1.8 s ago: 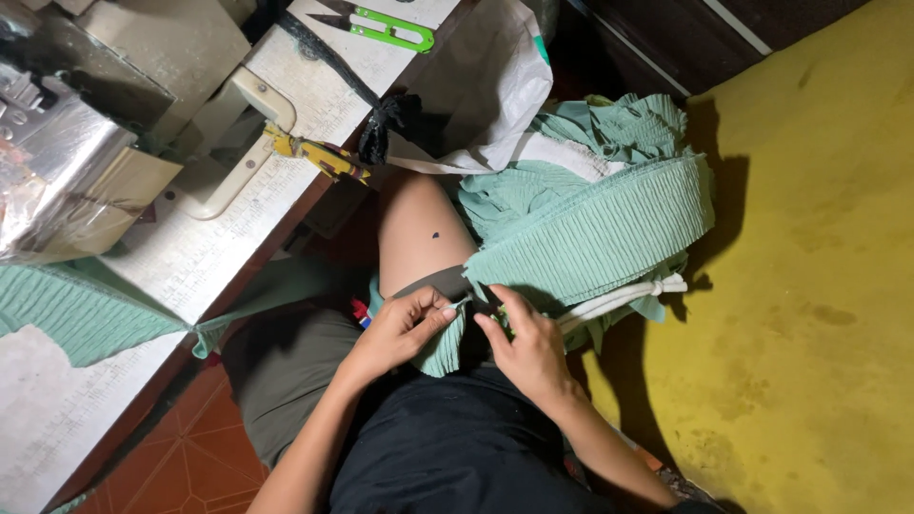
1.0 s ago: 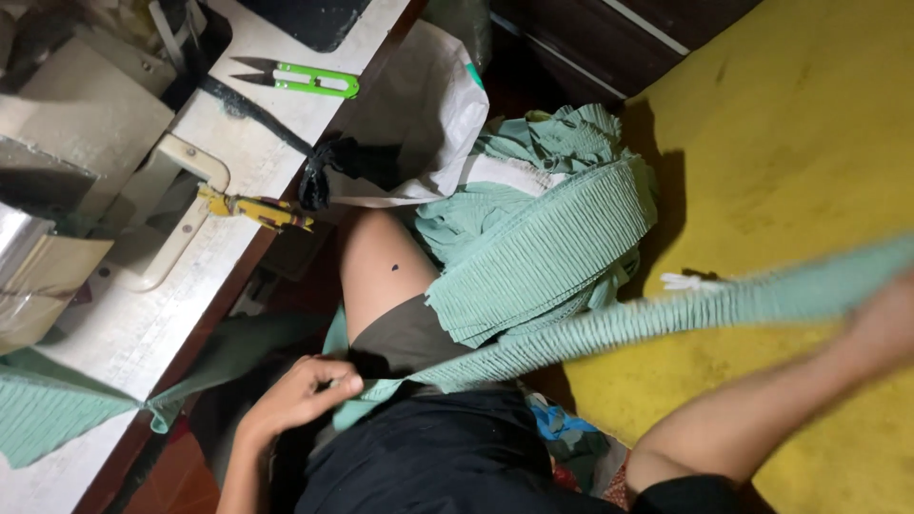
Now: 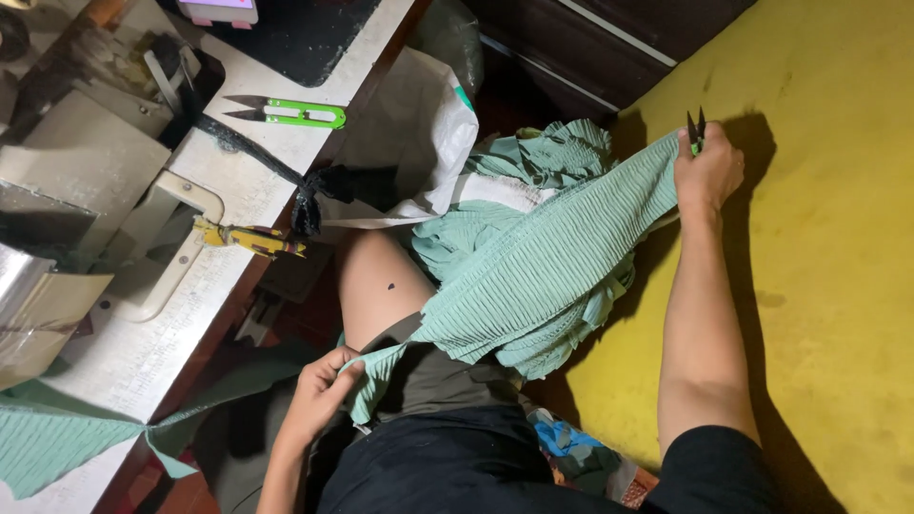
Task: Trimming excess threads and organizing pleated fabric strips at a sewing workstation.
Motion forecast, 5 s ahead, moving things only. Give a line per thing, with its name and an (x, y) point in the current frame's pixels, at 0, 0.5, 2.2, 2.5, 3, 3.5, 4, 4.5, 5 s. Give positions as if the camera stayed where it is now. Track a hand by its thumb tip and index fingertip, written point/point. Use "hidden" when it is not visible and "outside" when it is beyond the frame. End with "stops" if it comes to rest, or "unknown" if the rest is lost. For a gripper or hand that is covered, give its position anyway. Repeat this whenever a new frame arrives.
green thread snips: (695, 137) (676, 192) (860, 198) (697, 150) (610, 260) (428, 339) (433, 342) (444, 343) (637, 311)
mint pleated fabric strip: (554, 257) (535, 262) (535, 262) hidden hidden hidden hidden hidden hidden
mint pleated fabric strip: (264, 378) (265, 370) (612, 302) (551, 262) (511, 268) stops
mint pleated fabric strip: (57, 440) (57, 440) (254, 403) (263, 404) (261, 399) (255, 404) (259, 403) (265, 404) (452, 360)
left hand: (359, 361)/(359, 379) (387, 355)/(379, 367) (368, 405)/(359, 420) (373, 363)/(362, 381) (384, 353)/(381, 358) (385, 358)/(382, 367) (384, 358)/(385, 367) (386, 361)/(389, 367) (402, 445)/(400, 367)
right hand: (684, 131)/(702, 135) (651, 187)/(692, 171) (820, 148)/(836, 164) (681, 141)/(697, 152) (580, 261)/(596, 234) (428, 348)/(426, 320) (435, 353)/(433, 326) (432, 351)/(432, 318) (598, 304)/(609, 301)

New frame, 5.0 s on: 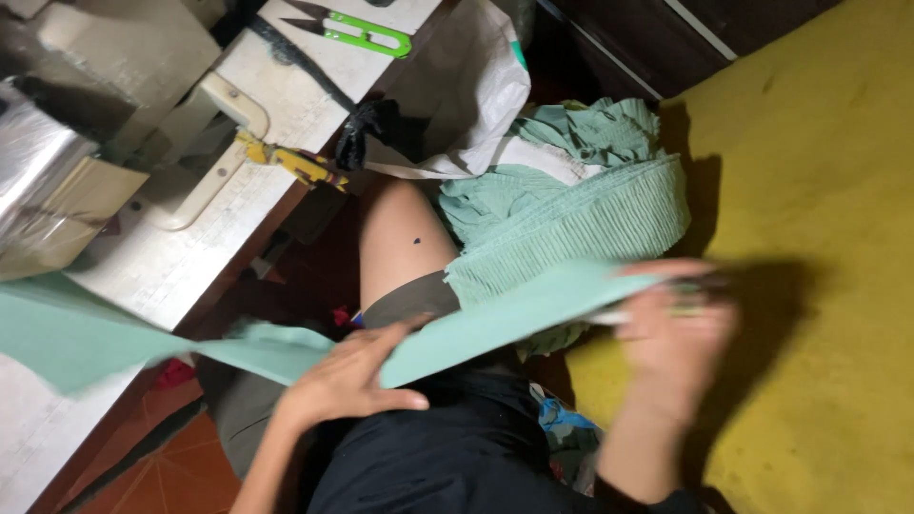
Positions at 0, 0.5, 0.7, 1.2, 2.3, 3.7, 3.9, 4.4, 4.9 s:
green thread snips: (687, 301) outside (796, 157) (731, 154) (465, 303) (787, 164) (734, 156) (652, 259) (460, 305)
mint pleated fabric strip: (493, 321) (660, 307) (593, 240) (581, 242) (568, 238) hidden hidden hidden hidden
mint pleated fabric strip: (79, 336) (241, 364) (259, 366) (287, 357) (277, 345) (590, 247) (574, 245) stops
mint pleated fabric strip: hidden hidden (79, 374) (94, 383) (21, 372) (188, 378) (177, 346) stops
left hand: (425, 399)/(429, 322) (374, 371)/(362, 383) (382, 325)/(356, 344) (404, 367)/(387, 381) (407, 327)/(398, 345) (401, 337)/(416, 311) (392, 317)/(408, 295) (420, 308)/(418, 315) (421, 309)/(423, 316)
right hand: (645, 289)/(660, 286) (894, 170)/outside (783, 135)/(804, 149) (716, 153)/(735, 159) (464, 319)/(472, 295) (769, 152)/(778, 166) (716, 152)/(728, 166) (618, 249)/(648, 236) (452, 311)/(465, 293)

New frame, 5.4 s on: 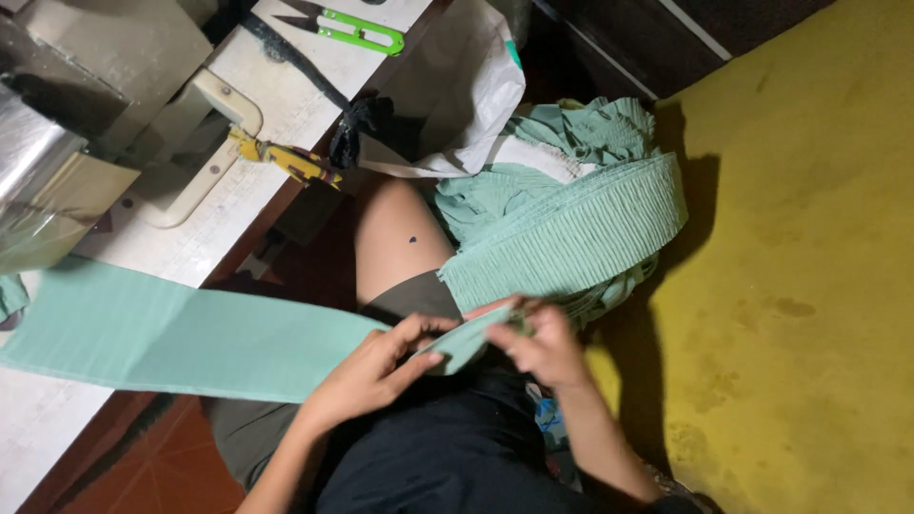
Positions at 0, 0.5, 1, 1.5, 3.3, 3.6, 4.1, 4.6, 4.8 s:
green thread snips: (523, 323) outside (746, 148) (782, 166) hidden (743, 146) (637, 260) (451, 293) (461, 309)
mint pleated fabric strip: (207, 343) (654, 313) (582, 242) (568, 241) (568, 241) hidden hidden hidden hidden
mint pleated fabric strip: hidden (165, 385) (189, 364) (197, 359) (657, 290) (573, 244) (568, 238) stops
mint pleated fabric strip: hidden hidden hidden hidden (188, 368) (223, 357) (223, 355) stops
left hand: (439, 355)/(454, 330) (381, 395)/(371, 402) (407, 306)/(399, 315) (417, 305)/(414, 310) (375, 371)/(367, 378) (396, 307)/(395, 312) (412, 298)/(409, 301) (412, 304)/(413, 309) (413, 308)/(414, 311)
right hand: (494, 324)/(492, 314) outside (734, 141)/(747, 155) (746, 152)/(798, 150) unknown

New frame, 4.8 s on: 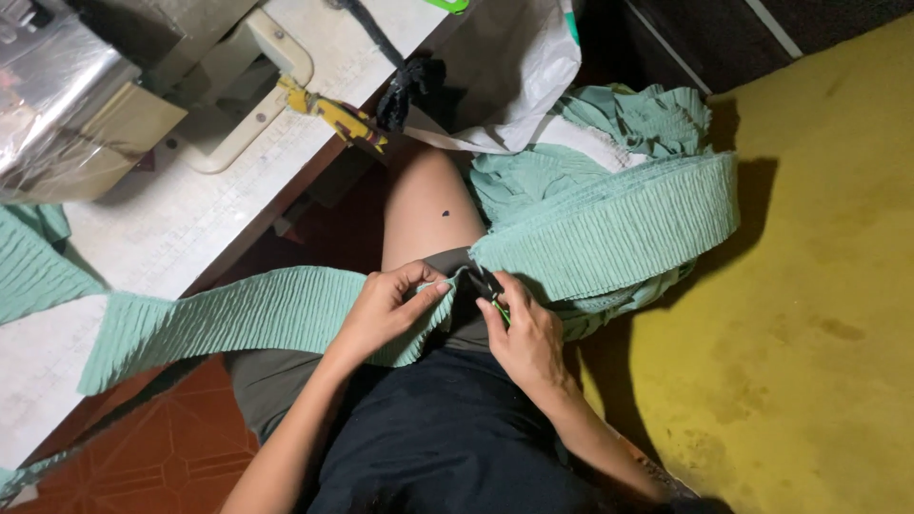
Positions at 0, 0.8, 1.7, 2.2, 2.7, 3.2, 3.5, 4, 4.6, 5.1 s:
green thread snips: (491, 294) hidden (790, 166) (500, 297) (504, 289) (789, 346) (800, 261) (812, 168) (786, 170) (828, 193)
mint pleated fabric strip: (250, 311) (711, 321) (609, 237) (630, 236) (630, 236) (630, 236) (630, 236) hidden hidden hidden
mint pleated fabric strip: (40, 271) (194, 316) (223, 315) (243, 317) (239, 318) (566, 332) (711, 380) (628, 241) (609, 240) (614, 236)
mint pleated fabric strip: hidden hidden hidden (33, 272) (33, 272) (111, 285) (224, 293) (312, 271) (327, 251) (341, 265)
mint pleated fabric strip: hidden hidden hidden hidden hidden hidden hidden (144, 313) (156, 300) (95, 285)
left hand: (446, 289)/(446, 292) (405, 372)/(400, 374) (443, 287)/(436, 296) (452, 289)/(448, 295) (457, 292)/(449, 301) (446, 373)/(435, 349) (417, 390)/(413, 388) (455, 286)/(440, 300) (441, 280)/(433, 285) (445, 287)/(440, 291)
right hand: (484, 301)/(495, 273) outside (762, 158)/(802, 159) (503, 305)/(511, 276) (495, 297)/(505, 276) (742, 329)/(776, 324) outside (798, 156)/(808, 176) (769, 160)/(783, 180) (796, 170)/(856, 170)

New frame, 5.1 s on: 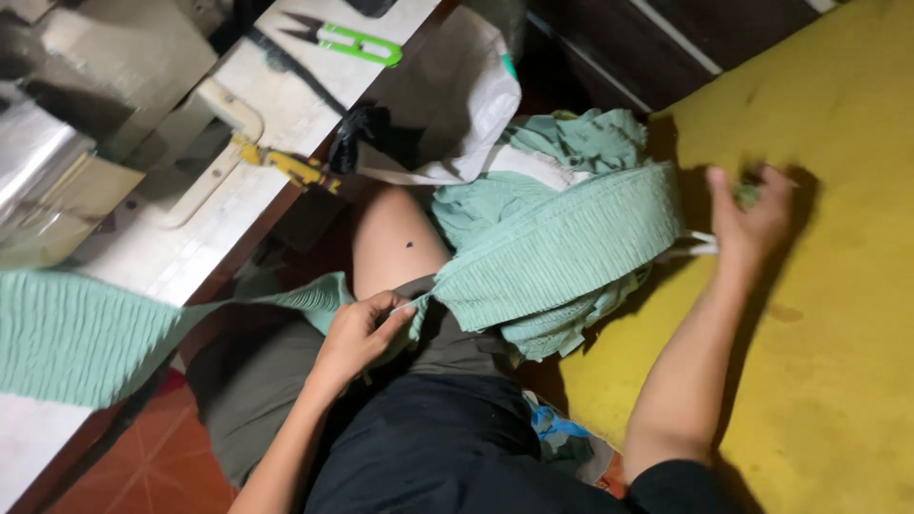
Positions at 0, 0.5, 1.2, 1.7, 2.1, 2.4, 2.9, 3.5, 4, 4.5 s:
green thread snips: (748, 187) (454, 310) (713, 323) (773, 238) (816, 177) (775, 158) (522, 297) (460, 303) (475, 313) (792, 344)
mint pleated fabric strip: (307, 300) (300, 298) (527, 342) (660, 277) (615, 244) (594, 243) (569, 241) stops
mint pleated fabric strip: (79, 340) (79, 340) (28, 341) (128, 381) (152, 372) (173, 371) (148, 363) (134, 362) (149, 362) (544, 347)
left hand: (410, 311)/(406, 316) (414, 314)/(411, 314) (414, 377)/(397, 371) (387, 364)/(383, 367) (369, 354)/(362, 368) (392, 314)/(394, 321) (404, 307)/(400, 310) (403, 312)/(401, 318) (414, 323)/(413, 325) (348, 384)/(349, 366)
right hand: (718, 170)/(767, 165) (447, 319)/(461, 296) (669, 312)/(675, 304) unknown

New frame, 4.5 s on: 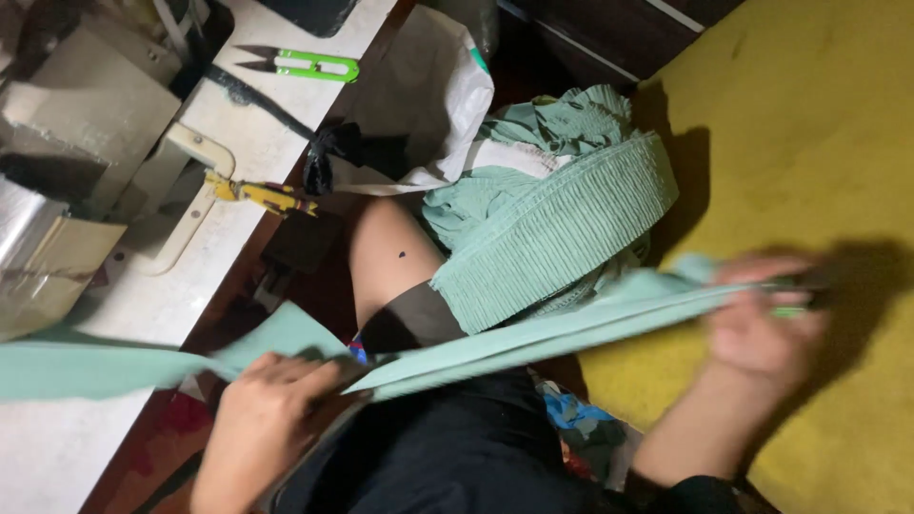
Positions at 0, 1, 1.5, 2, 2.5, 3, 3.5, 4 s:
green thread snips: (793, 304) (721, 147) (450, 306) (457, 310) (497, 344) (627, 215) (716, 125) (494, 286)
mint pleated fabric strip: (536, 340) (557, 238) (570, 227) (570, 227) (570, 227) (570, 227) hidden hidden
mint pleated fabric strip: (93, 368) (172, 374) (150, 375) (163, 372) (178, 376) (662, 353) (550, 228) (567, 229)
mint pleated fabric strip: hidden hidden hidden hidden hidden (191, 369) (268, 360) (238, 393)
left hand: (345, 401)/(345, 382) (418, 318)/(401, 336) (421, 313)/(413, 316) (421, 315)/(415, 318) (458, 335)/(451, 340) (336, 405)/(338, 391) (387, 319)/(390, 326) (412, 316)/(402, 331)
right hand: (731, 297)/(748, 283) (680, 142)/(723, 130) (452, 321)/(457, 294) (458, 327)/(464, 302) (466, 360)/(462, 316) outside (701, 121)/(719, 129) (498, 297)/(504, 276)

